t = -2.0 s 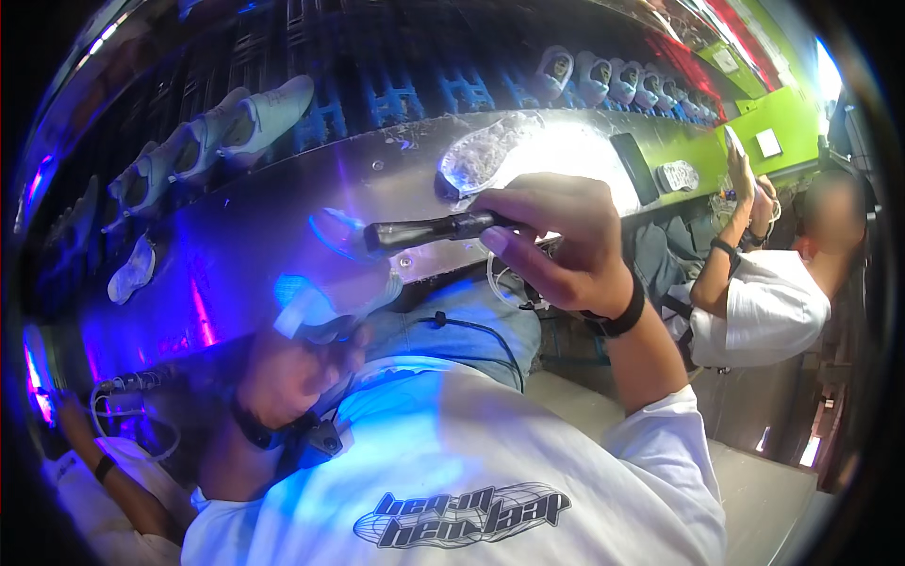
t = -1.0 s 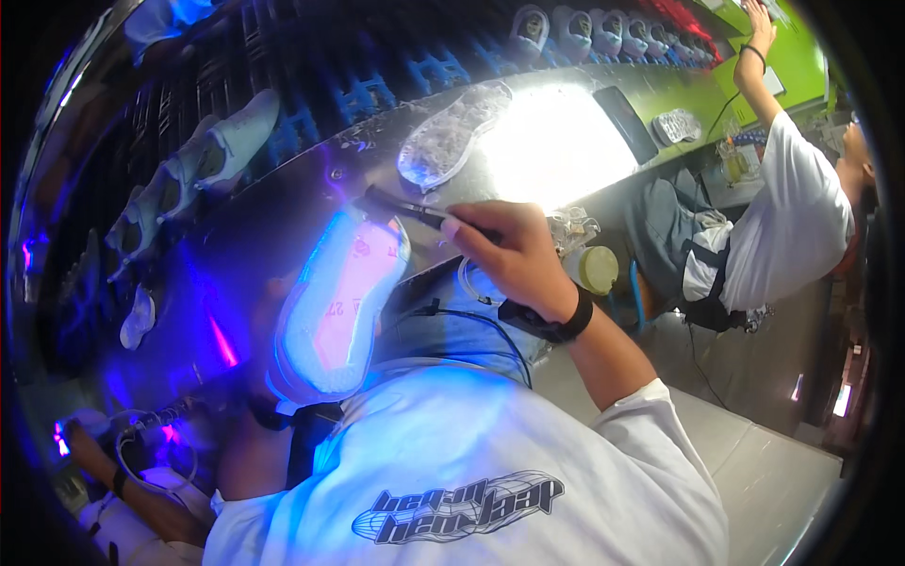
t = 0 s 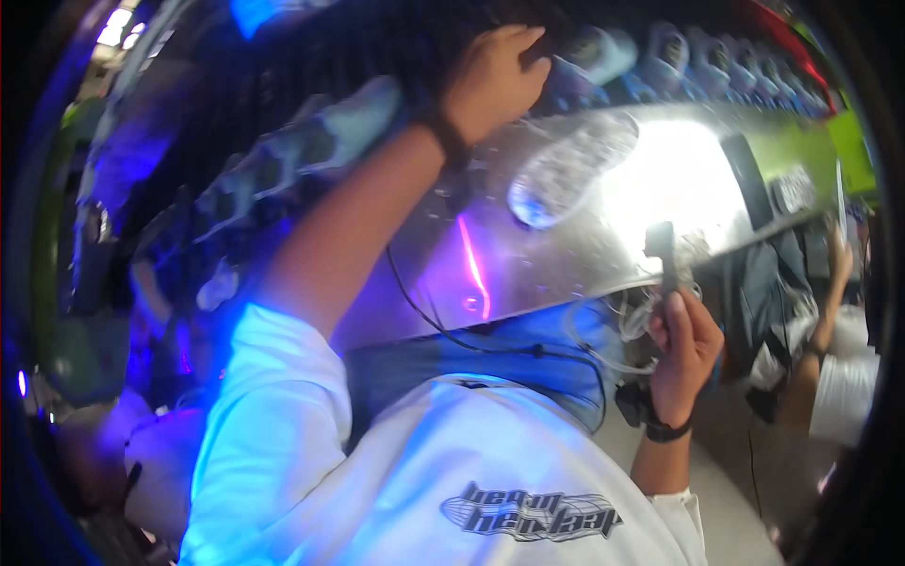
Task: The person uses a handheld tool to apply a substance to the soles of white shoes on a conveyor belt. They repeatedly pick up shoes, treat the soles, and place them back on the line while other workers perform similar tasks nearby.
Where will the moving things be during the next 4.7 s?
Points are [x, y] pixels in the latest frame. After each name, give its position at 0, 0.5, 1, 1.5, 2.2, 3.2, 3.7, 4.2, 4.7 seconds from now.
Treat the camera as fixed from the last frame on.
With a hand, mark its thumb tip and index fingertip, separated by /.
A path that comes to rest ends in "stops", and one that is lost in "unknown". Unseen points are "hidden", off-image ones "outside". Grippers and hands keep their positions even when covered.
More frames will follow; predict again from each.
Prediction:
black-handled applicator brush: [666, 269] [616, 294] [575, 307] [468, 286] [417, 308] [432, 390] [453, 379] [414, 323] [402, 318]
white shoe: [349, 125] [325, 120] [263, 176] [308, 270] [356, 377] [364, 382] [383, 346] [353, 308] [325, 281]
left hand: [542, 63]/[535, 27] [329, 140]/[306, 111] [252, 188]/[259, 176] [345, 304]/[280, 261] [378, 389]/[338, 367] [388, 386]/[343, 357] [388, 359]/[339, 313] [365, 337]/[328, 290] [350, 328]/[323, 283]
right hand: [673, 298]/[661, 285] [635, 323]/[615, 344] [599, 341]/[585, 350] [493, 323]/[503, 315] [430, 320]/[438, 314] [453, 409]/[452, 392] [484, 405]/[479, 381] [443, 340]/[431, 310] [420, 335]/[414, 312]

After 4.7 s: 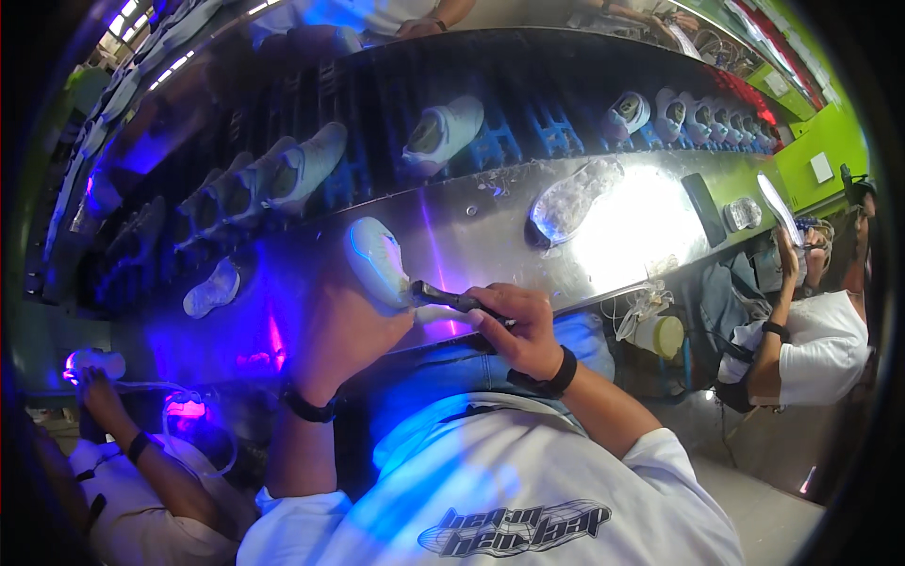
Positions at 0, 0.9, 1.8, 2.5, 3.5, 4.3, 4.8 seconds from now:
black-handled applicator brush: [455, 300] [486, 321] [524, 370] [544, 308] [549, 304] [577, 264] [579, 272]
white shoe: [379, 265] [412, 349] [401, 332] [442, 338] [449, 345] [423, 164] [425, 137]
white shoe: [303, 167] [303, 167] [303, 167] [303, 167] [303, 167] [303, 167] [364, 145]
left hand: [402, 309]/[383, 263] [417, 369]/[379, 280] [383, 332]/[364, 273] [416, 354]/[413, 302] [424, 354]/[461, 362] [425, 175]/[405, 138] [373, 134]/[367, 107]
right hand: [472, 315]/[466, 296] [512, 334]/[508, 318] [564, 379]/[556, 357] [603, 314]/[593, 286] [577, 319]/[571, 298] [593, 290]/[594, 282] [602, 296]/[598, 315]

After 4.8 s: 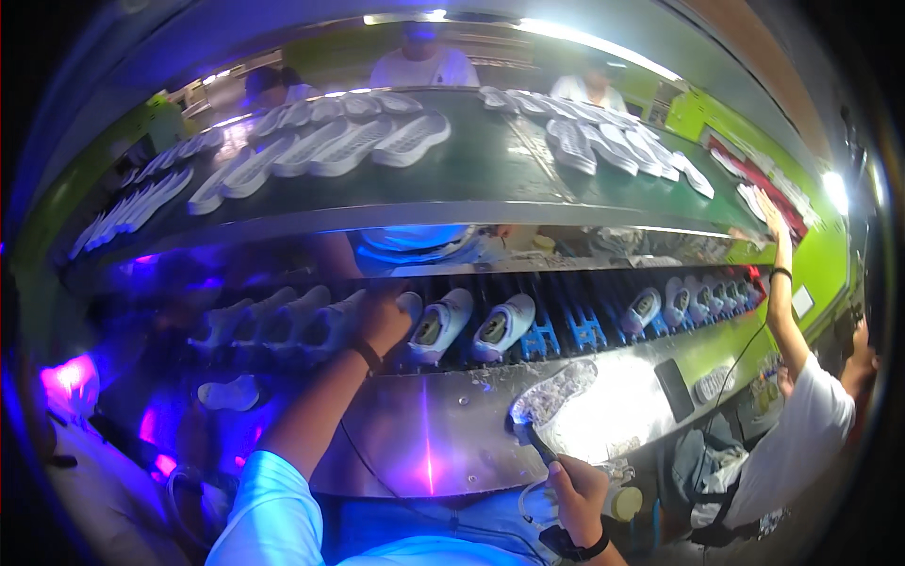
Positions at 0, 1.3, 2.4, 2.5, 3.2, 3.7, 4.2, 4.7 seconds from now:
black-handled applicator brush: [540, 446] [468, 472] [415, 508] [414, 510] [448, 514] [433, 468] [415, 458] [435, 471]
white shoe: [396, 314] [406, 340] stops
white shoe: [337, 323] [370, 472] [357, 500] [357, 501] [388, 483] [383, 449] [365, 421] [354, 416]
left hand: [405, 310]/[405, 285] [390, 487]/[373, 446] [378, 512]/[362, 485] [379, 513]/[361, 485] [395, 493]/[386, 453] [384, 470]/[383, 426] [379, 457]/[375, 423] [370, 453]/[349, 400]
right hand: [554, 464]/[552, 479] [480, 486]/[482, 481] [430, 517]/[431, 515] [431, 521]/[431, 519] [461, 531]/[462, 516] [453, 482]/[450, 464] [430, 472]/[428, 457] [443, 483]/[446, 472]

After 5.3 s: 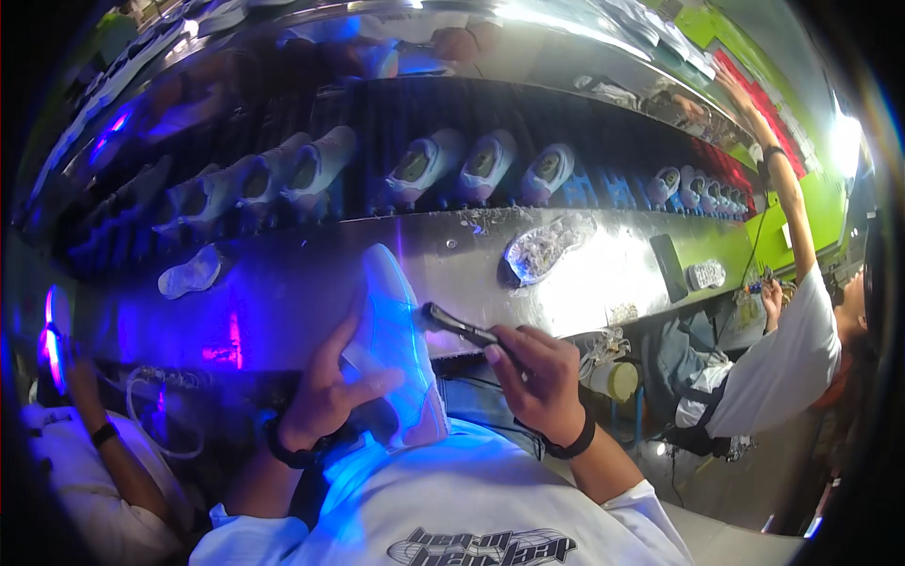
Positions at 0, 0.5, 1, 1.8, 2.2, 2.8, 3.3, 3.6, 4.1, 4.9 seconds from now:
black-handled applicator brush: [470, 333] [462, 362] [481, 370] [473, 340] [459, 319] [456, 314] [457, 314] [419, 322] [496, 306] [492, 302]
white shoe: [397, 347] [385, 330] [376, 316] [377, 328] [381, 331] [374, 327] [372, 328] [368, 322] [387, 179] [397, 148]
white shoe: [264, 175] [264, 175] [264, 175] [264, 175] [264, 175] [264, 175] [264, 175] [264, 175] [264, 175] [277, 156]
left hand: [395, 378]/[369, 289] [373, 353]/[363, 287] [360, 315]/[346, 257] [351, 301]/[360, 295] [344, 325]/[372, 328] [355, 341]/[373, 359] [340, 327]/[379, 352] [324, 300]/[373, 314] [389, 184]/[376, 150] [316, 176]/[308, 161]
right hand: [489, 350]/[490, 330] [491, 377]/[487, 356] [516, 383]/[511, 359] [520, 359]/[517, 333] [512, 337]/[503, 310] [492, 330]/[485, 303] [477, 332]/[476, 319] [446, 337]/[453, 325] [506, 331]/[508, 323] [501, 319]/[496, 325]

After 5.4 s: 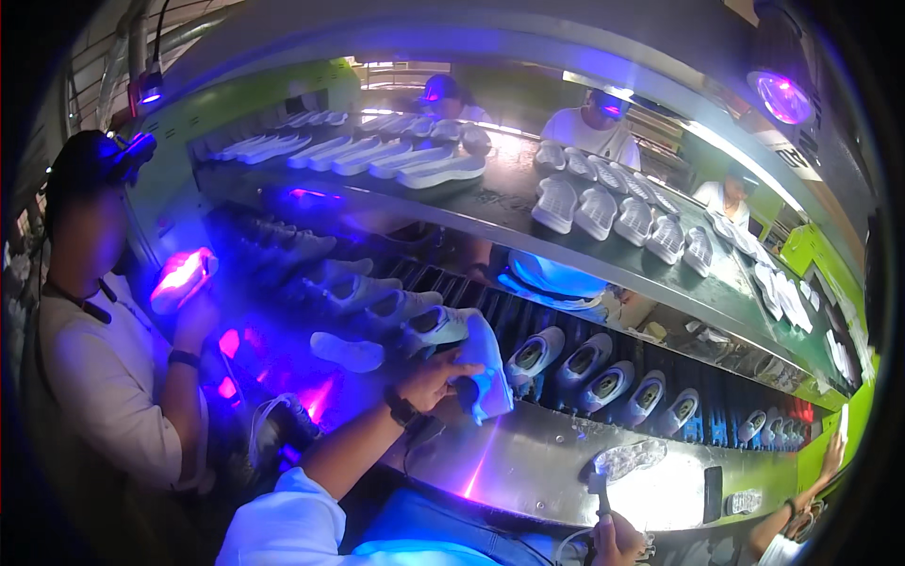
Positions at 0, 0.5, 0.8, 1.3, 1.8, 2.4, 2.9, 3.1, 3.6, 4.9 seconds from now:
black-handled applicator brush: [602, 498] [566, 494] [536, 496] [496, 490] [488, 498] [509, 535] [554, 515] [551, 504] [519, 480] [541, 491]
white shoe: [484, 365] [485, 408] [468, 476] [443, 497] [437, 499] [469, 496] [511, 484] [510, 473] [487, 441] [479, 499]
left hand: [477, 367]/[483, 359] [501, 447]/[489, 393] [474, 500]/[487, 455] [449, 516]/[458, 485] [444, 515]/[453, 488] [473, 512]/[490, 474] [492, 494]/[518, 455] [488, 485]/[517, 448] [484, 472]/[497, 431] [466, 516]/[479, 443]
right hand: [609, 519]/[598, 528] [572, 514]/[573, 514] [545, 513]/[545, 511] [504, 502]/[501, 503] [500, 513]/[500, 511] [523, 551]/[522, 541] [569, 536]/[577, 517] [567, 522]/[573, 503] [528, 495]/[529, 481] [554, 515]/[557, 504]

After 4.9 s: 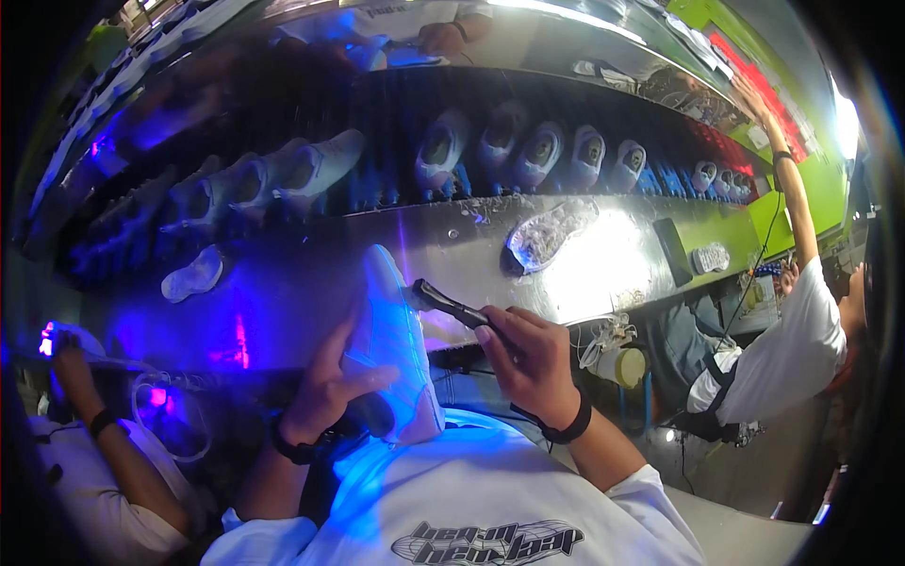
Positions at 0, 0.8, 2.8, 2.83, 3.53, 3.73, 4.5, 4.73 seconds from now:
black-handled applicator brush: [455, 308] [488, 370] [499, 300] [494, 314] [550, 297] [557, 295] [557, 316] [526, 325]
white shoe: [392, 347] [379, 326] [419, 345] [420, 340] [429, 126] [434, 134] [431, 142] [431, 142]
white shoe: [259, 180] [259, 180] [259, 180] [259, 180] [259, 180] [259, 180] [272, 156] [222, 242]
left hand: [385, 373]/[365, 283] [361, 315]/[350, 265] [352, 314]/[425, 328] [352, 314]/[420, 324] [428, 143]/[428, 113] [434, 138]/[433, 112] [286, 170]/[282, 161] [254, 222]/[260, 197]
right hand: [484, 333]/[482, 317] [526, 385]/[521, 363] [526, 323]/[523, 312] [525, 334]/[522, 320] [561, 321]/[559, 312] [576, 318]/[565, 323] [578, 339]/[564, 343] [547, 348]/[543, 356]

